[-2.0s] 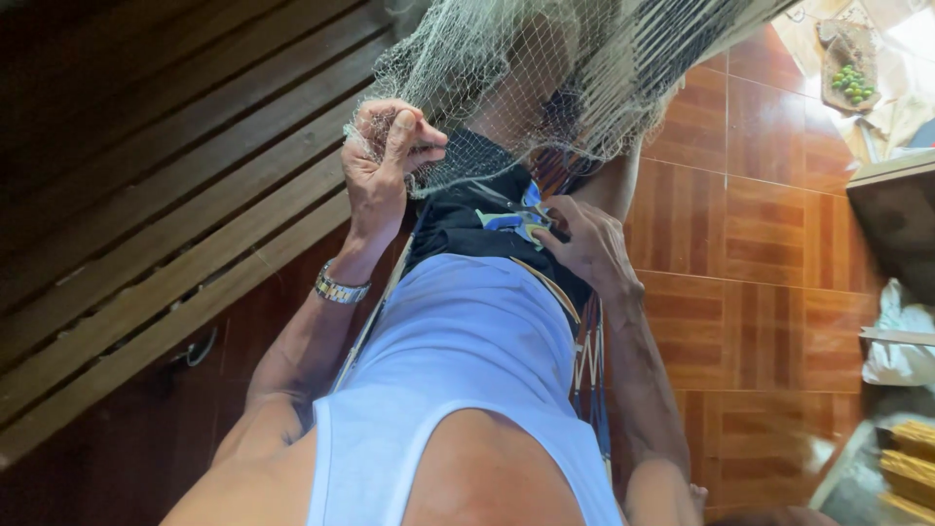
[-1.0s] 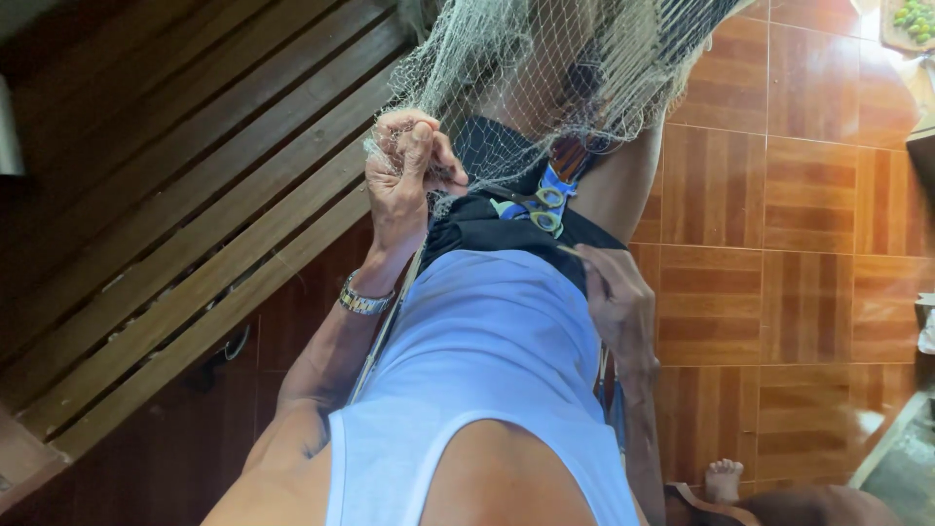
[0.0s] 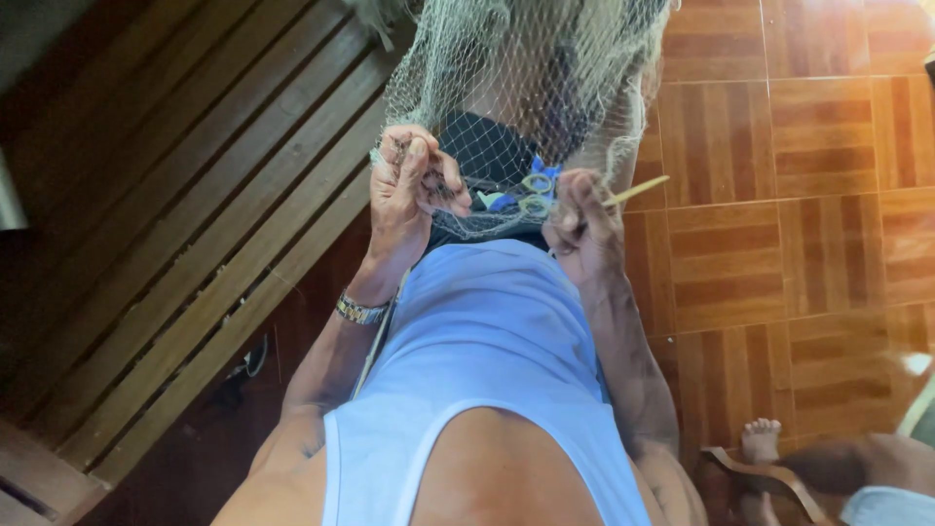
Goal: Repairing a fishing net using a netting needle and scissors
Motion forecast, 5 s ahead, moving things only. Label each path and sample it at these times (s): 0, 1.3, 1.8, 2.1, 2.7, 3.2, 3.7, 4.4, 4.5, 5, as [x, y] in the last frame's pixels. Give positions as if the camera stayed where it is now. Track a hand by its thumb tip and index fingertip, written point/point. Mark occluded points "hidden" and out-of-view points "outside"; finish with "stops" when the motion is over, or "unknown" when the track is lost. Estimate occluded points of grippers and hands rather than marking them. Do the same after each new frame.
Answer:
pale mesh fishing net: [508, 99] [558, 126] [556, 83] [541, 72] [526, 69] [537, 74] [540, 68] [516, 65] [518, 61] [493, 66]
thin bamboo netting needle: [628, 193] [677, 268] [662, 238] [652, 226] [658, 217] [670, 198] [650, 186] [620, 153] [610, 153] [528, 201]
left hand: [418, 145]/[429, 143] [470, 181]/[477, 185] [463, 156]/[470, 159] [449, 155]/[459, 158] [433, 145]/[443, 146] [443, 139]/[453, 137] [465, 147]/[472, 153] [436, 142]/[443, 157] [432, 143]/[440, 158] [401, 148]/[407, 160]
right hand: [587, 181]/[565, 178] [666, 223]/[661, 194] [664, 200]/[654, 165] [651, 189]/[645, 159] [659, 181]/[656, 150] [659, 164]/[649, 137] [641, 154]/[628, 127] [584, 135]/[567, 123] [573, 142]/[569, 126] [540, 190]/[533, 168]

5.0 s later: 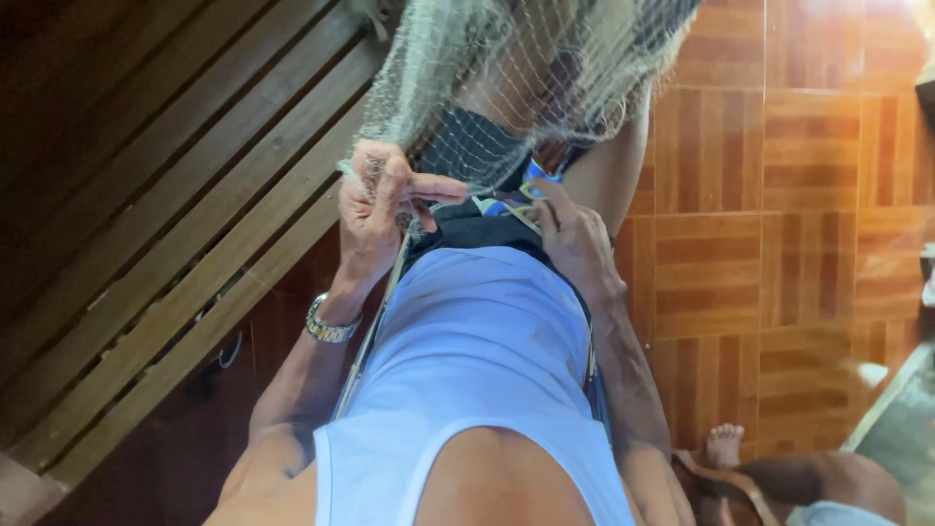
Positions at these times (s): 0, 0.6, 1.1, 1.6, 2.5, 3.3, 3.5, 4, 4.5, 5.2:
pale mesh fishing net: [497, 80] [495, 70] [493, 70] [505, 68] [490, 113] [493, 124] stops
scissors with pale green handles: [514, 197] [514, 201] [512, 195] [512, 186] [520, 294] [495, 274] [489, 272] [481, 282] [478, 274] [476, 274]
thin bamboo netting needle: [523, 219] hidden hidden hidden [547, 250] stops
left hand: [391, 162]/[397, 174] [402, 177]/[413, 182] [407, 181]/[428, 187] [414, 181]/[434, 184] [416, 186]/[471, 193] [427, 197]/[469, 197] [425, 198]/[473, 198] [427, 198]/[476, 200] [430, 198]/[442, 199] [426, 198]/[445, 193]
right hand: [536, 205]/[530, 182] [532, 224]/[523, 186] [523, 222]/[520, 188] [523, 212]/[522, 175] [528, 337]/[515, 309] [497, 307]/[480, 283] [492, 308]/[476, 284] [481, 320]/[474, 291] [480, 310]/[469, 281] [476, 306]/[468, 281]

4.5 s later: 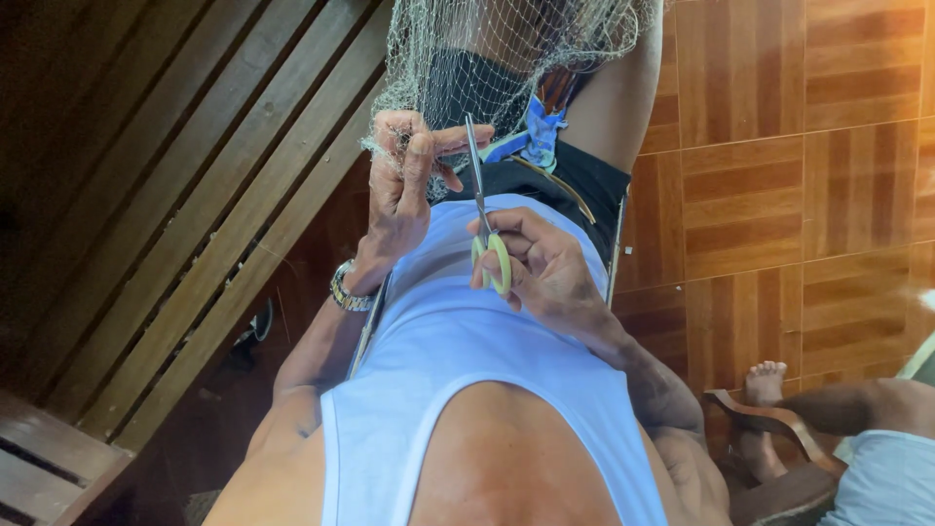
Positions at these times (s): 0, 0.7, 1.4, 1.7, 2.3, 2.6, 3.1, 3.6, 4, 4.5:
pale mesh fishing net: [482, 51] [479, 54] [476, 48] [480, 33] stops
scissors with pale green handles: [484, 224] [482, 224] [534, 204] [536, 173] [530, 165] [526, 163] stops
left hand: [417, 141]/[433, 142] [413, 142]/[436, 136] [402, 142]/[448, 137] [407, 150]/[459, 134] [407, 152]/[461, 136] [412, 148]/[465, 136] [414, 151]/[466, 137] [417, 151]/[468, 141] [417, 149]/[468, 146] [418, 151]/[465, 135]
right hand: [484, 258]/[472, 229] [480, 255]/[471, 230] [553, 241]/[548, 204] [574, 196]/[563, 173] [567, 172]/[560, 161] [591, 164]/[560, 157] [590, 172]/[556, 165] [580, 168]/[560, 171] [579, 168]/[565, 177] [602, 164]/[568, 171]

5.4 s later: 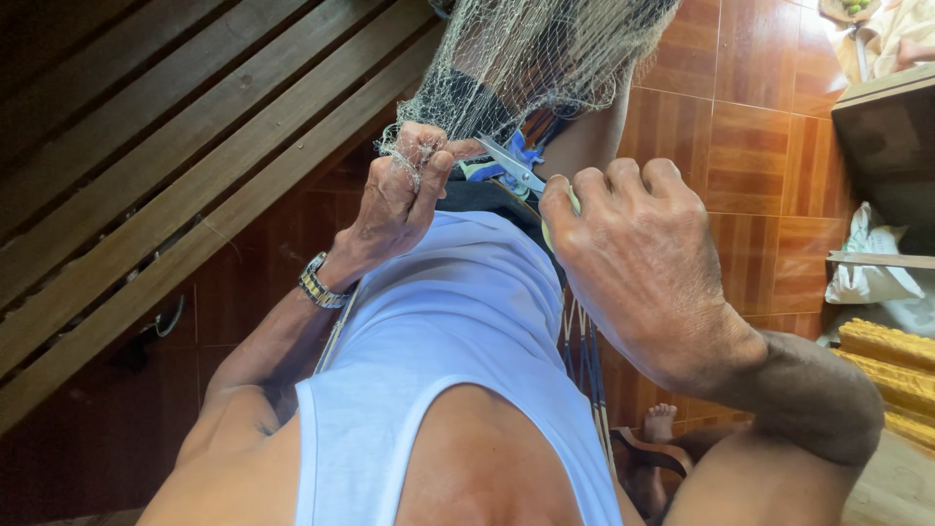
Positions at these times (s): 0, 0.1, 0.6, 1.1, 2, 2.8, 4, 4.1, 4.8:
pale mesh fishing net: [523, 61] [523, 61] [524, 62] [508, 71] [519, 66] [524, 61] [539, 40] [545, 36] [550, 11]
scissors with pale green handles: [532, 180] [532, 180] [534, 180] [531, 228] [492, 243] [500, 245] [509, 226] [507, 223] [511, 216]
left hand: [443, 158]/[462, 148] [441, 155]/[446, 155] [441, 157]/[474, 146] [432, 148]/[475, 152] [425, 145]/[449, 148] [440, 152]/[458, 168] [444, 159]/[472, 171] [446, 160]/[468, 173] [442, 159]/[478, 178]
right hand: [596, 196]/[580, 213] [593, 198]/[579, 215] [601, 198]/[584, 210] [555, 277]/[550, 225] [496, 286]/[476, 249] [505, 298]/[481, 252] [513, 269]/[513, 226] [511, 267]/[511, 225] [521, 264]/[517, 217]

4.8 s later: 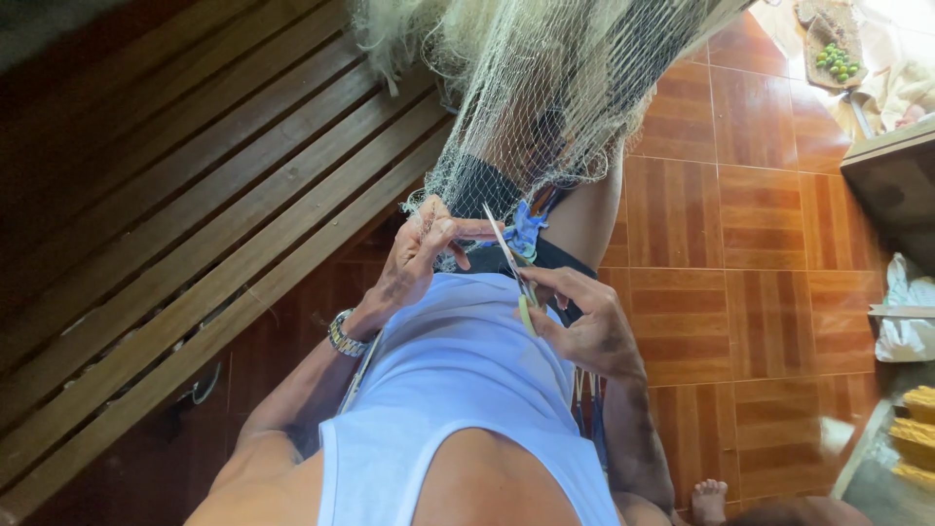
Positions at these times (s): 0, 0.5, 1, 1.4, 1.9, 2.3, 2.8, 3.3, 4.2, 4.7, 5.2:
pale mesh fishing net: [533, 105] [525, 112] [527, 101] [526, 107] [523, 109] [523, 109] [518, 114] [519, 110] [476, 143] [496, 141] [511, 126]
scissors with pale green handles: [514, 269] [520, 262] [517, 256] [516, 258] [515, 257] [515, 258] [517, 259] [531, 261] [503, 226] [518, 227] [520, 232]
left hand: [452, 223]/[484, 237] [456, 220]/[466, 246] [459, 219]/[469, 243] [450, 218]/[456, 245] [461, 220]/[464, 249] [454, 219]/[462, 244] [463, 222]/[466, 250] [450, 214]/[455, 244] [403, 170]/[433, 192] [427, 181]/[455, 208] [438, 199]/[445, 206]
right hand: [526, 311]/[519, 269] [525, 298]/[524, 260] [524, 296]/[521, 261] [523, 297]/[519, 263] [523, 293]/[519, 262] [522, 293]/[518, 261] [525, 292]/[522, 263] [530, 298]/[533, 263] [509, 241]/[515, 227] [541, 245]/[539, 237] [542, 254]/[545, 248]

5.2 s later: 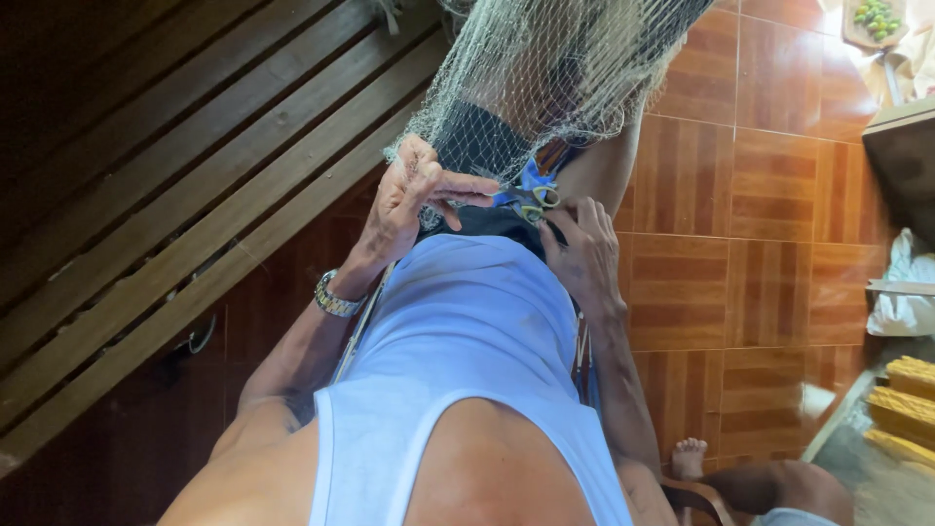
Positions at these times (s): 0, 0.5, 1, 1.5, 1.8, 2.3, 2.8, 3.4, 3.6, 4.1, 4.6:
pale mesh fishing net: [519, 85] [528, 80] [525, 84] [549, 86] [555, 100] [568, 96] [580, 103] [579, 100] [575, 98] [576, 95] [569, 102]
thin bamboo netting needle: hidden hidden [622, 237] [604, 192] [651, 227] [676, 251] [672, 252] stops
left hand: [433, 164]/[441, 172] [431, 168]/[454, 186] [428, 160]/[449, 174] [436, 162]/[453, 181] [417, 151]/[450, 162] [412, 140]/[434, 153] [460, 166]/[458, 178] [470, 172]/[451, 181] [463, 169]/[448, 179] [459, 163]/[446, 183] [454, 159]/[442, 181]
right hand: [543, 225]/[547, 219] [557, 262]/[556, 257] [597, 244]/[589, 246] [597, 192]/[556, 159] [635, 222]/[609, 208] [675, 238]/[653, 219] [666, 239]/[643, 223] [661, 239]/[639, 221] stops

